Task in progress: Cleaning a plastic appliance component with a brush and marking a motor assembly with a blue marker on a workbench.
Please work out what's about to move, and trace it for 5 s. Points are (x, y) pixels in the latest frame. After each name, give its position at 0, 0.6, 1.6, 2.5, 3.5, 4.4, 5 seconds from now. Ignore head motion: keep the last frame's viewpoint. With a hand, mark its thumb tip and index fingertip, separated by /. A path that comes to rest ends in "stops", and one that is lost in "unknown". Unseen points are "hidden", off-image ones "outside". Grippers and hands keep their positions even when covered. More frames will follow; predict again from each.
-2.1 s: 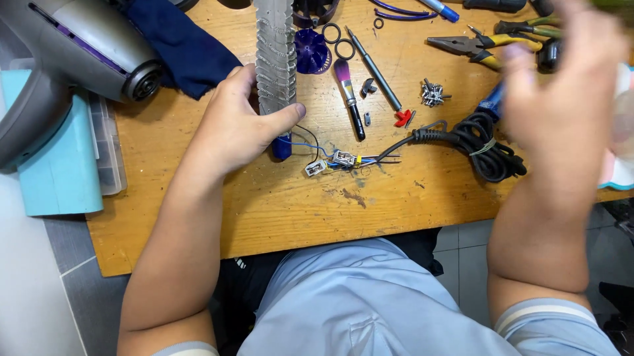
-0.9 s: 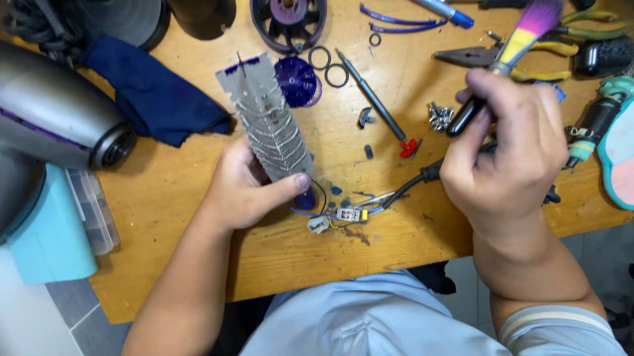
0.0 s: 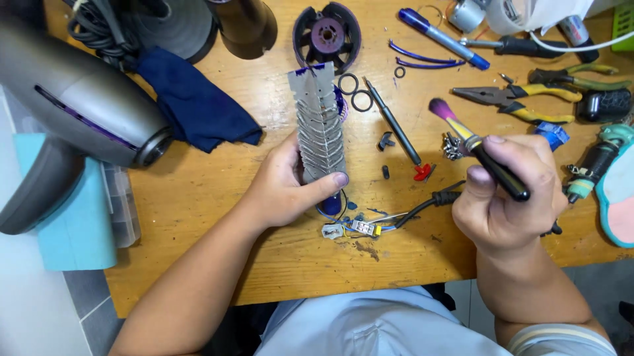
mica heating element with blue motor and wired switches: (320, 135) (320, 121) (336, 139) (355, 162) (345, 164) (340, 178) (332, 170)
makeup brush with pink-purple bristles: (477, 146) (381, 180) (392, 189) (494, 148) (455, 167) (432, 180) (433, 184)
left hand: (343, 176)/(336, 132) (333, 159)/(342, 137) (342, 180)/(352, 163) (349, 203)/(352, 186) (343, 205)/(353, 167) (345, 196)/(351, 166) (338, 192)/(338, 173)
right hand: (480, 165)/(493, 142) (386, 188)/(381, 171) (398, 198)/(396, 173) (497, 153)/(498, 128) (458, 172)/(456, 151) (430, 180)/(430, 162) (425, 182)/(420, 168)

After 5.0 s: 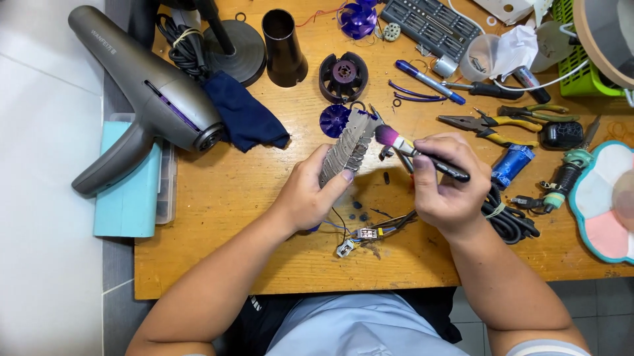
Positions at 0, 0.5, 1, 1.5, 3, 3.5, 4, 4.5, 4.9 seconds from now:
mica heating element with blue motor and wired switches: (345, 158) (346, 164) (346, 168) (343, 172) (347, 162) (339, 180) (338, 184) (342, 182) (341, 177)
makeup brush with pink-purple bristles: (420, 154) (408, 157) (406, 159) (403, 163) (429, 145) (391, 171) (400, 174) (408, 174) (400, 167)
left hand: (349, 174)/(349, 163) (351, 169)/(358, 159) (353, 175)/(358, 167) (349, 178)/(359, 169) (351, 176)/(357, 164) (342, 169)/(359, 174) (343, 162)/(355, 173) (349, 163)/(354, 177) (348, 161)/(349, 177)
right hand: (415, 157)/(411, 149) (407, 156)/(404, 149) (402, 160)/(400, 150) (408, 163)/(403, 154) (423, 148)/(418, 139) (387, 178)/(385, 166) (399, 178)/(398, 165) (400, 173)/(398, 165) (396, 166)/(393, 162)

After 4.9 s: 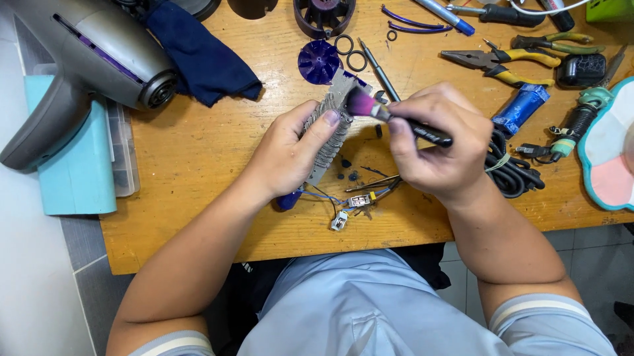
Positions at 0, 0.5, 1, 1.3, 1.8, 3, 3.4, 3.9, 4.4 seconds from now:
makeup brush with pink-purple bristles: (398, 119) (389, 126) (386, 133) (390, 123) (390, 119) (423, 97) (381, 135) (392, 111) (385, 120)
left hand: (335, 113)/(337, 132) (331, 115)/(335, 136) (332, 113)/(326, 137) (332, 110)/(330, 136) (334, 117)/(331, 136) (331, 111)/(329, 137) (334, 111)/(332, 138) (331, 109)/(337, 131) (315, 98)/(340, 105)
right hand: (394, 118)/(390, 112) (388, 131)/(383, 120) (383, 143)/(379, 124) (380, 138)/(379, 120) (385, 128)/(389, 110) (402, 114)/(402, 95) (380, 137)/(376, 121) (397, 115)/(398, 101) (374, 135)/(377, 119)

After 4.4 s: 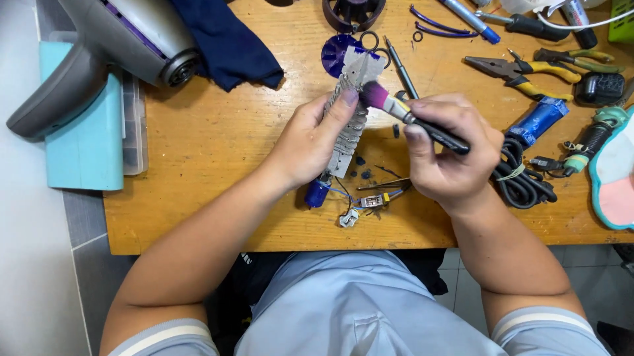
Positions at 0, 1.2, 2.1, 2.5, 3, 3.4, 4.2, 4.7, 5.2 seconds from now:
mica heating element with blue motor and wired switches: (346, 121) (336, 110) (352, 123) (353, 130) (358, 136) (349, 127) (350, 137) (345, 114) (360, 119)
makeup brush with pink-purple bristles: (414, 120) (378, 142) (476, 105) (445, 130) (470, 117) (456, 110) (473, 106) (483, 128) (451, 125)
left hand: (346, 91)/(365, 101) (333, 81)/(352, 73) (361, 132)/(365, 111) (345, 119)/(369, 107) (346, 123)/(370, 109) (338, 120)/(361, 97) (335, 128)/(365, 111) (369, 150)/(360, 89) (381, 146)/(352, 102)
right hand: (402, 133)/(405, 118) (375, 149)/(377, 134) (467, 110)/(471, 96) (455, 136)/(458, 117) (469, 119)/(469, 104) (460, 105)/(460, 100) (504, 112)/(485, 94) (484, 142)/(480, 113) (444, 135)/(449, 118)

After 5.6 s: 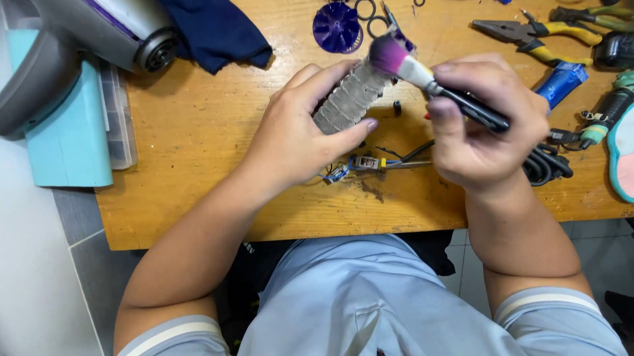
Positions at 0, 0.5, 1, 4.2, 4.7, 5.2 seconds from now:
mica heating element with blue motor and wired switches: (352, 96) (303, 79) (318, 68) (300, 47) stops
makeup brush with pink-purple bristles: (436, 88) (366, 151) (392, 132) (371, 101) stops
left hand: (369, 125)/(356, 66) (325, 57)/(324, 59) (325, 65)/(328, 39) (285, 40)/(318, 49) (294, 40)/(320, 47) (294, 39)/(320, 48)
right hand: (448, 98)/(454, 74) (360, 153)/(356, 136) (391, 135)/(385, 120) unknown

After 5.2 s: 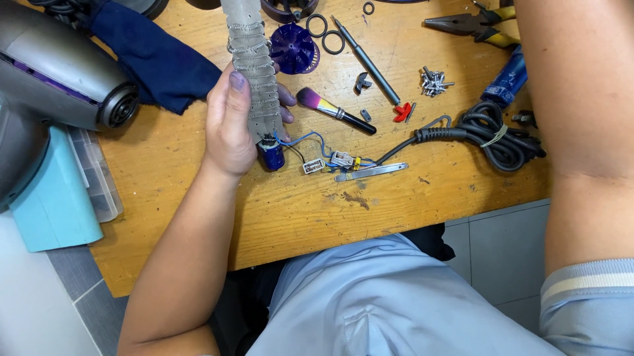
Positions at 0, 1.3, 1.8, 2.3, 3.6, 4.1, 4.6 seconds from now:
mica heating element with blue motor and wired switches: (255, 75) (255, 76) (255, 72) (235, 78) (234, 95) (199, 76) (199, 76)
blue marker pen: hidden hidden hidden (393, 9) (383, 61) (380, 68) (390, 63)
round purple ribbed plastic cover: (293, 48) (293, 48) (293, 48) (293, 48) (293, 48) (293, 54) (292, 61)
left hand: (240, 75)/(273, 72) (242, 77)/(272, 70) (241, 78)/(272, 67) (201, 64)/(261, 58) (222, 58)/(207, 88) unknown

